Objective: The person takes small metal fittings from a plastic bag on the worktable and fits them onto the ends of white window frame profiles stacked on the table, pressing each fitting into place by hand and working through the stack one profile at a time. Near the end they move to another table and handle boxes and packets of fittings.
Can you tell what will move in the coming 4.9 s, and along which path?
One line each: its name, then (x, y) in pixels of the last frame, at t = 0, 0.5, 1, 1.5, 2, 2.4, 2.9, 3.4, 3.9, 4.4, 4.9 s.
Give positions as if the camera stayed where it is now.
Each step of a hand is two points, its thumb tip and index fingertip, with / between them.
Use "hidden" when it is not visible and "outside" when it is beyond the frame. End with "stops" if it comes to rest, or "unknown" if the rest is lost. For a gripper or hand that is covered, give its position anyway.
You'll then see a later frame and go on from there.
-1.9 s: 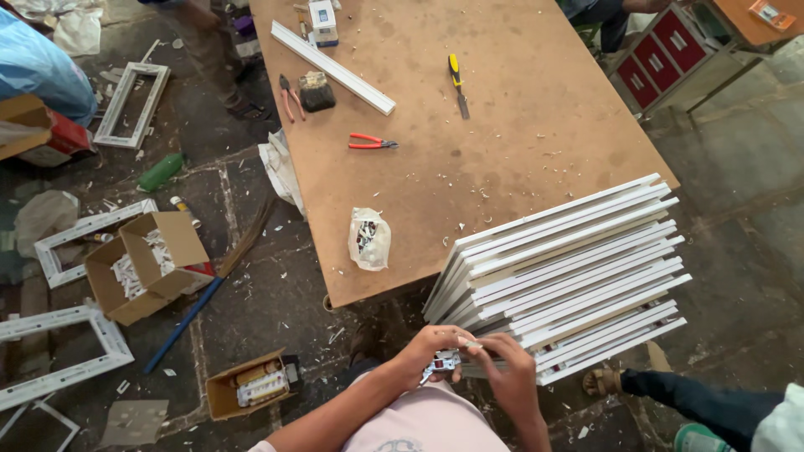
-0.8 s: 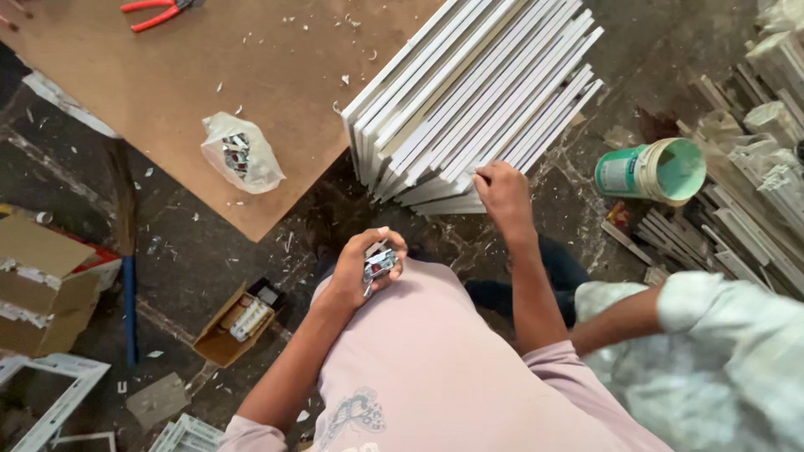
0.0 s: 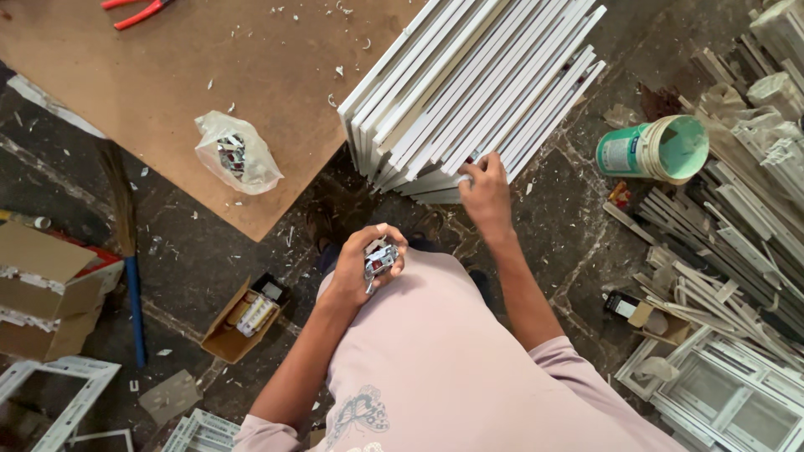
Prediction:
handful of small metal fittings: (379, 260) (383, 262) (389, 265) (383, 256) (393, 263) (393, 265) (383, 270) (366, 256) (391, 274) (400, 276) (401, 275)
small metal roller fitting: (472, 162) (496, 146) (578, 61) hidden hidden hidden hidden hidden hidden hidden hidden
small metal roller fitting: hidden hidden hidden (377, 239) (402, 238) (471, 171) (463, 170) (470, 167) (478, 164) (475, 174) (474, 178)
left hand: (380, 226)/(395, 239) (384, 229)/(401, 245) (384, 226)/(404, 242) (365, 205)/(389, 229) (396, 217)/(409, 246) (395, 221)/(403, 246) (377, 226)/(391, 251) (357, 216)/(371, 233) (394, 243)/(405, 259) (404, 245)/(415, 258) (402, 243)/(415, 255)
right hand: (466, 182)/(462, 174) (480, 175)/(499, 141) (558, 70)/(567, 48) (386, 239)/(382, 221) (417, 243)/(417, 231) (466, 169)/(471, 167) (457, 171)/(465, 172) (456, 164)/(458, 160) (482, 168)/(474, 159) (477, 180)/(468, 169) (475, 184)/(465, 173)

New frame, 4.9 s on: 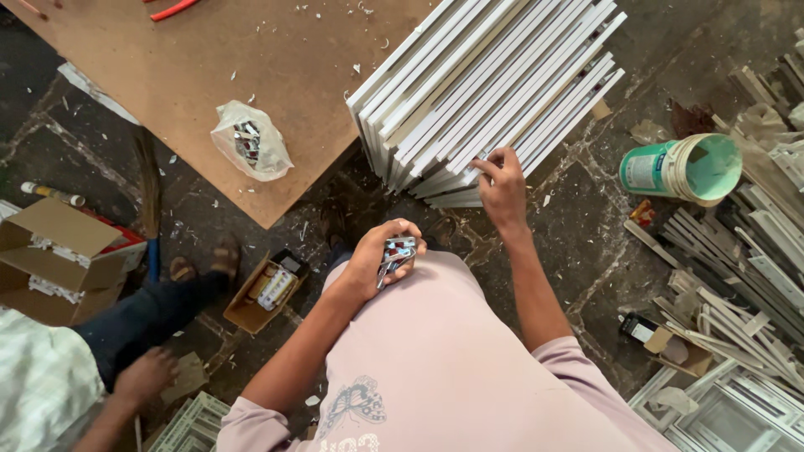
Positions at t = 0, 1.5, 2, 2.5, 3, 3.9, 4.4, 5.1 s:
handful of small metal fittings: (397, 254) (393, 254) (399, 250) (374, 239) (362, 241) (361, 247) (361, 250) (372, 267)
small metal roller fitting: hidden hidden (426, 222) (482, 156) (450, 154) (458, 149) (458, 137) (572, 28)
left hand: (400, 222)/(413, 235) (390, 209)/(409, 230) (409, 216)/(419, 236) (377, 205)/(388, 220) (363, 207)/(372, 223) (362, 213)/(370, 230) (365, 224)/(376, 225) (377, 246)/(389, 240)
right hand: (481, 173)/(471, 162) (409, 245)/(404, 228) (430, 226)/(431, 218) (481, 159)/(490, 159) (444, 158)/(449, 155) (452, 166)/(452, 158) (443, 161)/(456, 130) (534, 15)/(571, 18)

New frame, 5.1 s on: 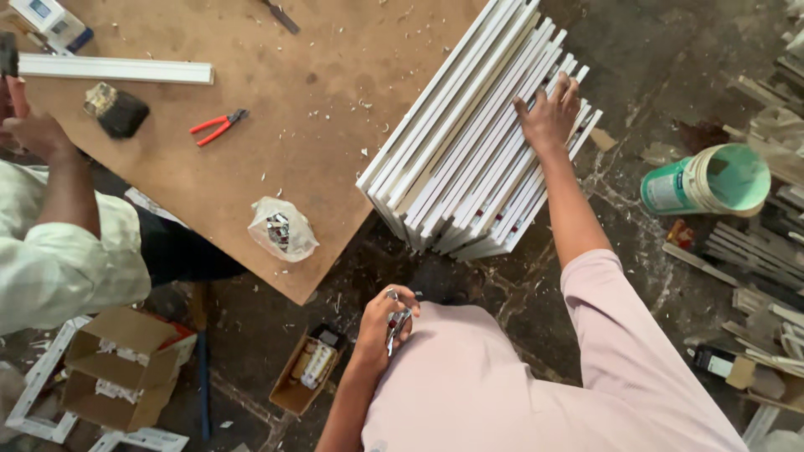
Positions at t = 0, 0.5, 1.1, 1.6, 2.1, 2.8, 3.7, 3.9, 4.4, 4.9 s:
handful of small metal fittings: (397, 325) (398, 331) (395, 311) (412, 323) (399, 311) (399, 305) (409, 305) (426, 297) hidden hidden
small metal roller fitting: hidden hidden (404, 264) (437, 286) (464, 209) (465, 202) stops
small metal roller fitting: hidden hidden hidden hidden hidden hidden (424, 289) (443, 274) (455, 227) (406, 213)
left hand: (399, 305)/(409, 298) (400, 310)/(410, 303) (395, 288)/(404, 279) (417, 303)/(438, 288) (399, 287)/(414, 290) (399, 287)/(408, 278) (418, 279)/(427, 284) (434, 269)/(439, 272) (432, 247)/(432, 252) (377, 241)/(379, 245)
right hand: (504, 87)/(538, 83) (504, 86)/(540, 77) (416, 267)/(403, 253) (444, 295)/(441, 293) (450, 211)/(457, 208) (470, 216)/(452, 208) (437, 280)/(420, 270) (450, 279)/(440, 263) (458, 228)/(460, 225) (411, 203)/(414, 212)

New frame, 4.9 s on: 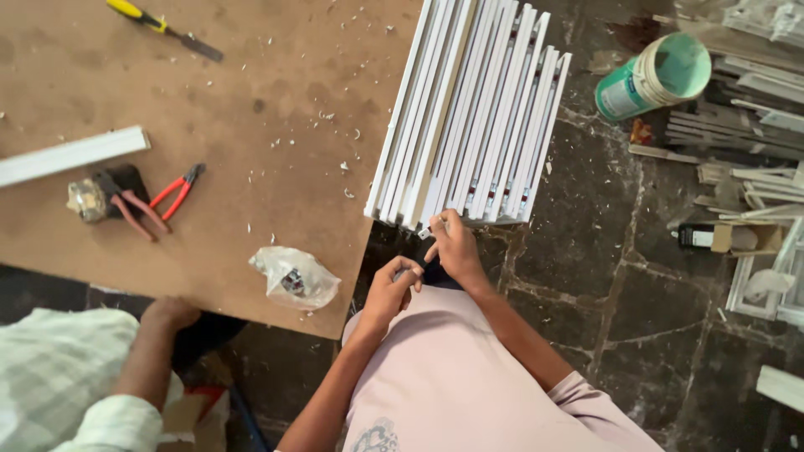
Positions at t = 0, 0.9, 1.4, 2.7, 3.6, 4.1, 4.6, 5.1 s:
small metal roller fitting: (430, 230) (446, 204) (436, 169) (440, 218) (441, 213) (449, 221) (442, 220) (443, 202)
left hand: (416, 272)/(419, 275) (377, 258)/(381, 263) (381, 262)/(385, 266) (367, 252)/(371, 254) (378, 267)/(381, 268) (377, 284)/(381, 288) stops
right hand: (433, 218)/(436, 225) (436, 200)/(442, 205) (430, 172)/(443, 165) (437, 222)/(444, 213) (431, 225)/(434, 217) (435, 238)/(447, 229) (429, 237)/(441, 236) (425, 247)/(439, 200)

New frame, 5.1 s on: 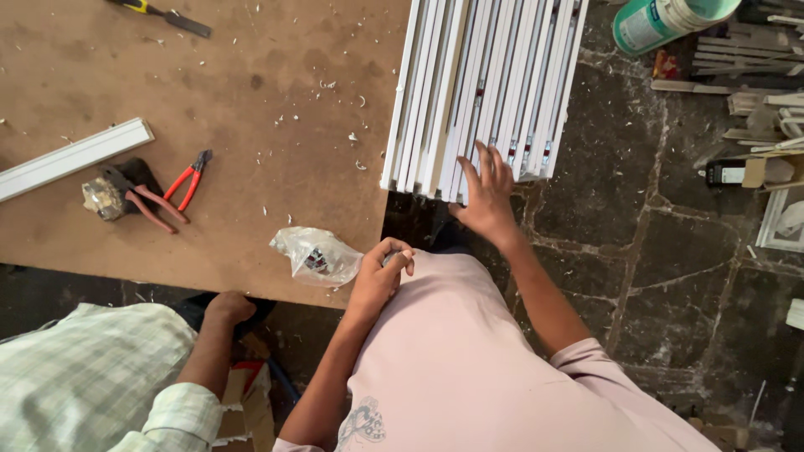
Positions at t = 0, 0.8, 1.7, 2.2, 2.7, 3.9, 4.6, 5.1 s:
small metal roller fitting: (467, 161) (482, 92) outside outside outside hidden hidden hidden
left hand: (407, 254)/(411, 255) (395, 235)/(400, 237) (386, 229)/(393, 233) (381, 212)/(389, 215) (383, 211)/(390, 214) (284, 274)/(280, 285) (286, 272)/(292, 279) (293, 268)/(309, 270)
right hand: (451, 209)/(463, 159) (450, 106)/(483, 100) outside outside outside (304, 279)/(304, 271) (285, 277)/(282, 272) (281, 283)/(286, 275)

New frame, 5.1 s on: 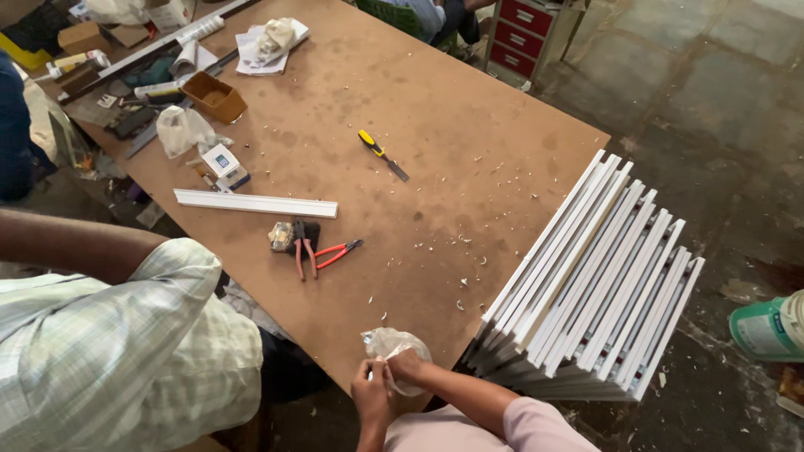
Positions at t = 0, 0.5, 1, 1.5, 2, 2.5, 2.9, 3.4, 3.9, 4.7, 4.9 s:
handful of small metal fittings: hidden hidden (451, 393) (446, 392) (445, 389) (446, 389) (447, 388) (448, 387) (448, 388) (469, 393) (467, 389)
small metal roller fitting: hidden (436, 365) (522, 366) (555, 356) (554, 349) (557, 349) (556, 349) (557, 348) (556, 347) (561, 341) (561, 341)
left hand: (379, 352)/(388, 362) (420, 364)/(444, 372) (460, 374)/(464, 383) (455, 372)/(461, 383) (455, 372)/(461, 383) (456, 372)/(461, 382) (455, 370)/(461, 381) (456, 369)/(462, 380) (457, 371)/(463, 382) (478, 393)/(500, 367) (485, 375)/(497, 370)
right hand: (363, 359)/(369, 356) (430, 381)/(424, 368) (516, 380)/(519, 372) (552, 364)/(555, 360) (550, 372)/(552, 361) (563, 372)/(553, 355) (562, 373)/(553, 359) (563, 372)/(556, 354) (563, 373)/(556, 355) (489, 383)/(491, 371) (500, 384)/(505, 379)

